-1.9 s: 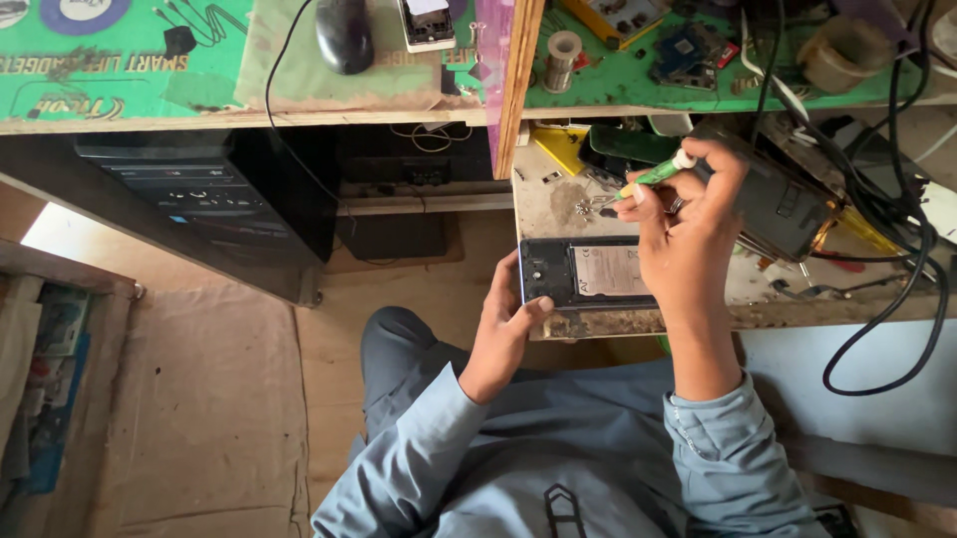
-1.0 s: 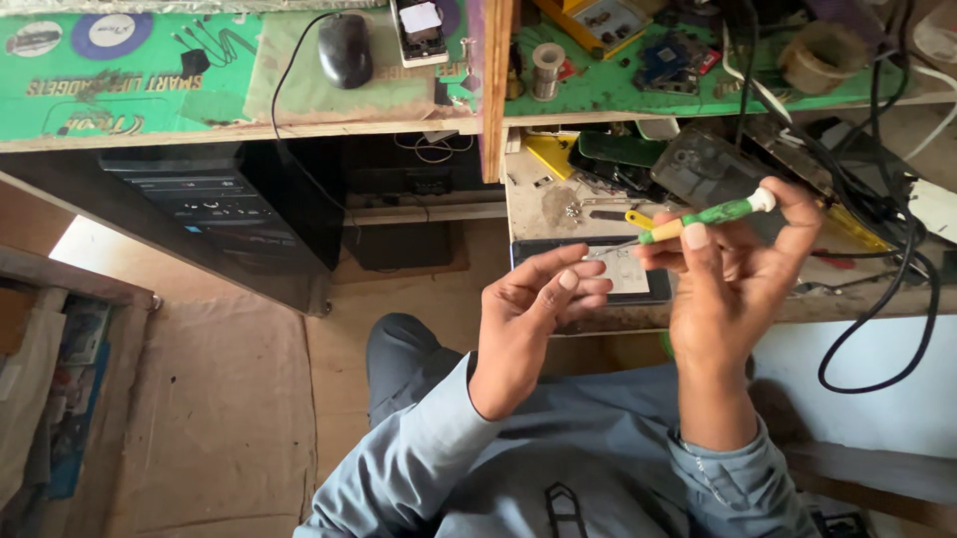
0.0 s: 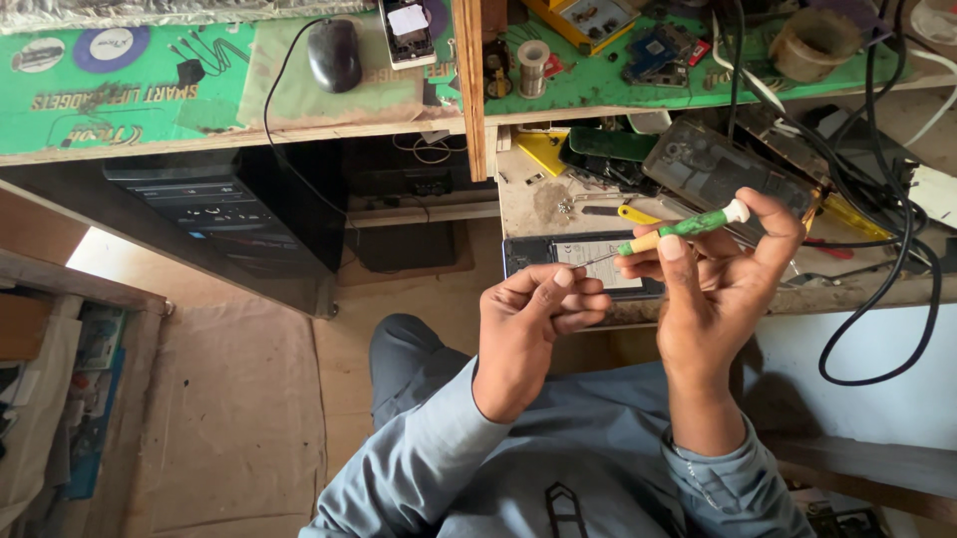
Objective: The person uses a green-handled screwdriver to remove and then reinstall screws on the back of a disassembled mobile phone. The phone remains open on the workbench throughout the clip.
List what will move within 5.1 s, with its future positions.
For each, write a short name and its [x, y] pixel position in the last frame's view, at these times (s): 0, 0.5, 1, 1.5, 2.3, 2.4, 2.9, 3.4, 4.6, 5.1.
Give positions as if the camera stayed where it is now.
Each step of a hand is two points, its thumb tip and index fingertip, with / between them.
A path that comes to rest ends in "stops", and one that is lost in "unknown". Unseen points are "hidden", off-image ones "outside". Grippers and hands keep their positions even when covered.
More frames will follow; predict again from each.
green-handled screwdriver: [671, 232] [682, 238] [682, 262] [659, 252] [585, 186] [580, 187] [570, 189] [568, 190] [568, 184] [556, 193]
left hand: [556, 274]/[579, 277] [568, 287]/[574, 283] [566, 292]/[573, 290] [566, 295]/[578, 294] [516, 275]/[483, 229] [525, 274]/[499, 227] [532, 275]/[536, 245] [532, 274]/[538, 247] [538, 277]/[539, 238] [539, 277]/[538, 237]
right hand: [673, 234]/[736, 203] [682, 239]/[750, 203] [664, 261]/[754, 239] [629, 269]/[727, 215] [571, 200]/[618, 150] [565, 202]/[611, 149] [553, 204]/[595, 149] [551, 205]/[590, 148] [560, 197]/[590, 146] [553, 208]/[574, 162]

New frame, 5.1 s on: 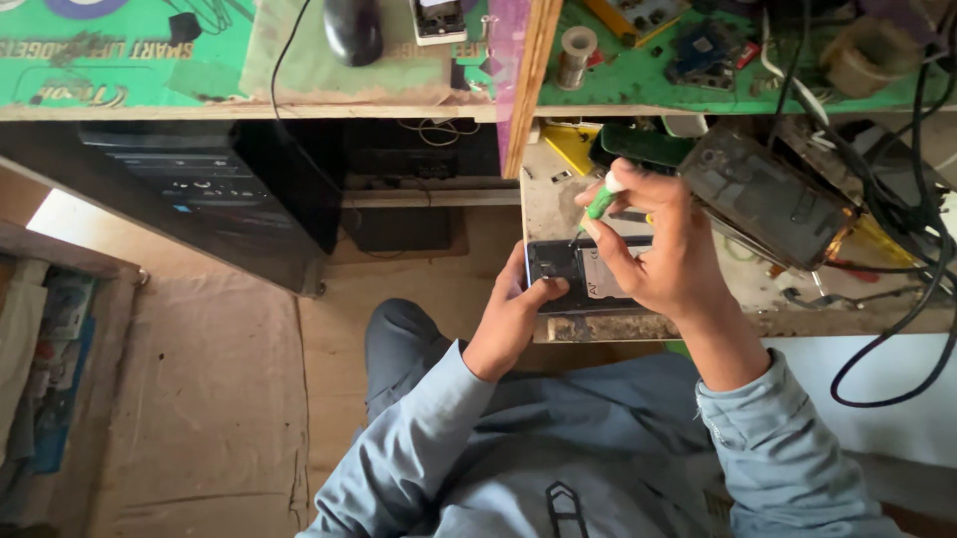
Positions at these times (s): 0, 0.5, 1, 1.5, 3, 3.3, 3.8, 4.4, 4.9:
green-handled screwdriver: [598, 205] [599, 200] [596, 216] [599, 212] [605, 208] [603, 214] [598, 212] [637, 188] [659, 168]
left hand: [561, 285]/[561, 242] [506, 295]/[515, 274] [538, 342]/[545, 346] [527, 342]/[528, 344] [525, 339]/[528, 338] [525, 338]/[528, 338] [526, 339]/[529, 339] [518, 329]/[524, 329] [519, 231]/[520, 221]
right hand: [591, 219]/[624, 173] [587, 225]/[627, 169] [590, 228]/[625, 186] [588, 230]/[625, 186] [591, 223]/[630, 181] [594, 226]/[625, 190] [588, 227]/[624, 181] [621, 198]/[676, 160] [656, 173]/[706, 146]

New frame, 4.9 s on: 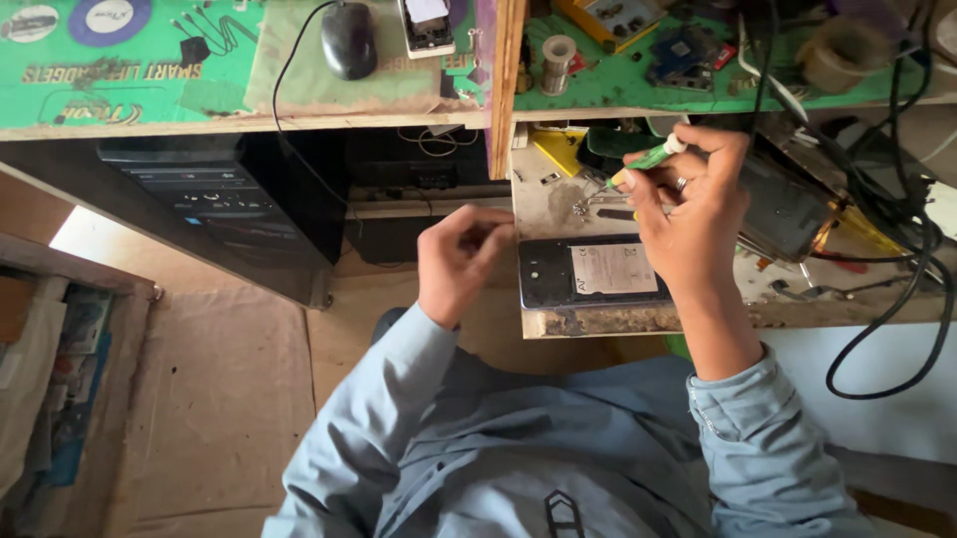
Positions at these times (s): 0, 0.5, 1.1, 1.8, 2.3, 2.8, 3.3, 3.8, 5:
green-handled screwdriver: [639, 164] [659, 159] [663, 156] [667, 156] [667, 156] [689, 158] [731, 180] stops
left hand: [509, 230]/[509, 221] [578, 219]/[578, 210] [572, 201]/[574, 192] [574, 198]/[572, 195] [575, 191]/[569, 186] [591, 198]/[587, 187] [589, 180]/[591, 169] [588, 183]/[592, 173] [556, 304]/[559, 267]
right hand: [636, 170]/[681, 141] [652, 161]/[703, 138] [654, 160]/[707, 136] [658, 158]/[715, 131] [659, 157]/[714, 132] [683, 160]/[751, 142] [727, 179]/[819, 171] [722, 185]/[814, 175] [716, 179]/[827, 162]

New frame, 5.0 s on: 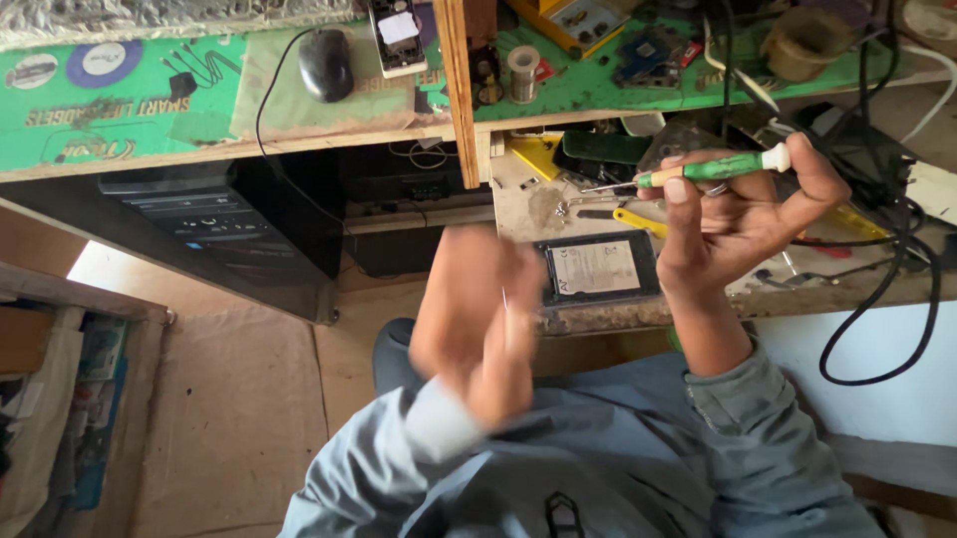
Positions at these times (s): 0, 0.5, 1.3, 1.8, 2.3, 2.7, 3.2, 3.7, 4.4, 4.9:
green-handled screwdriver: [695, 172] [634, 181] [545, 214] [560, 213] [557, 215] [544, 217] [532, 221] [518, 224] stops
right hand: [680, 175]/[783, 152] [620, 197]/[697, 146] [539, 229]/[570, 165] [549, 226]/[585, 171] [547, 228]/[583, 168] [536, 230]/[568, 173] [525, 235]/[546, 179] [515, 242]/[527, 200] [512, 246]/[525, 189] [516, 252]/[530, 196]

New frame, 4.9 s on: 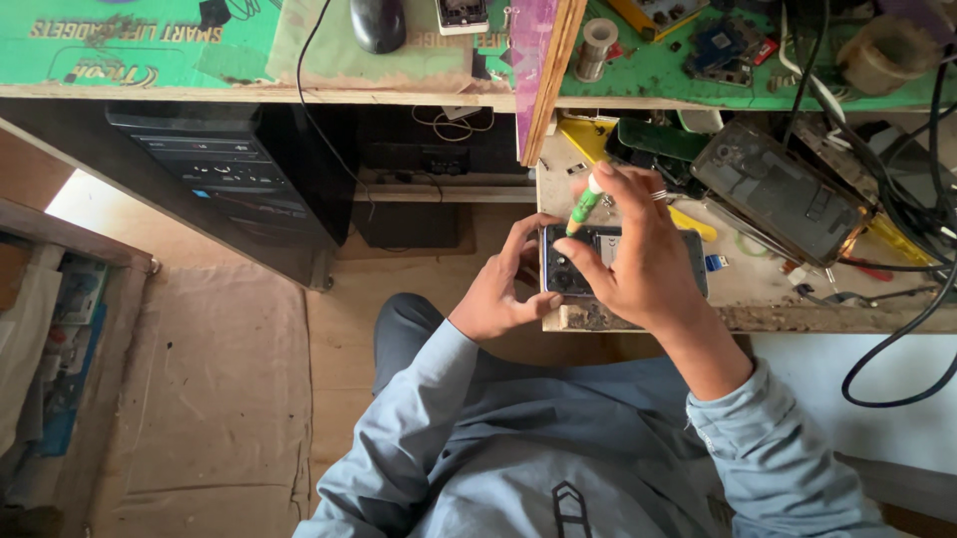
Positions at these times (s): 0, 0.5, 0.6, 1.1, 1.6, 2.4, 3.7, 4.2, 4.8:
green-handled screwdriver: [583, 208] [585, 221] [584, 216] [587, 227] [593, 215] [592, 219] [593, 220] [588, 218] [678, 171]
right hand: [568, 239]/[603, 181] [569, 240]/[606, 187] [569, 245]/[607, 189] [573, 239]/[609, 202] [578, 240]/[618, 191] [579, 235]/[619, 188] [577, 237]/[617, 184] [575, 236]/[610, 190] [653, 188]/[726, 146]

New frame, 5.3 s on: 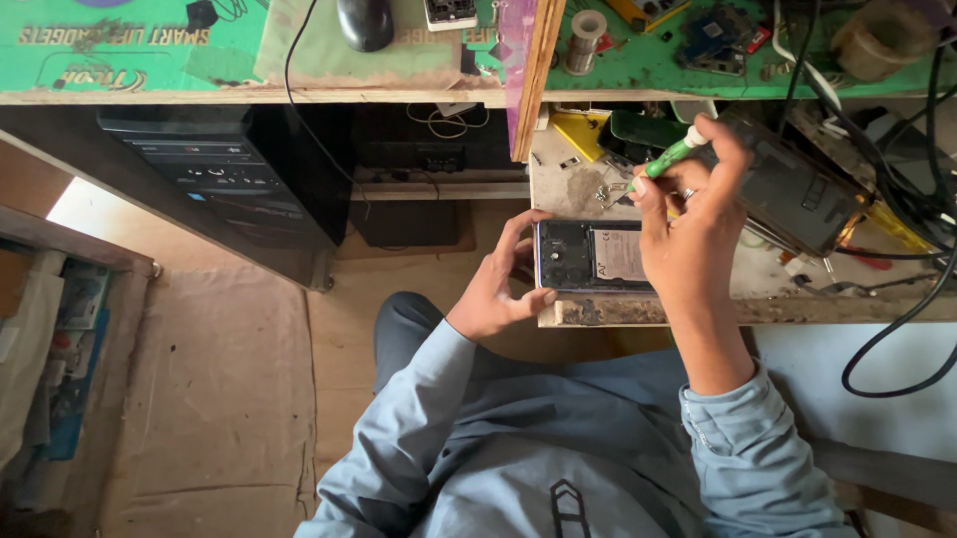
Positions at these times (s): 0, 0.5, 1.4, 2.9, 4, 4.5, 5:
green-handled screwdriver: [662, 161] [676, 161] [616, 154] [597, 158] [577, 178] [576, 176] [569, 184]
right hand: [644, 179]/[696, 130] [653, 170]/[720, 130] [619, 159]/[641, 116] [593, 163]/[625, 118] [571, 190]/[600, 140] [560, 197]/[595, 138] [565, 199]/[589, 154]

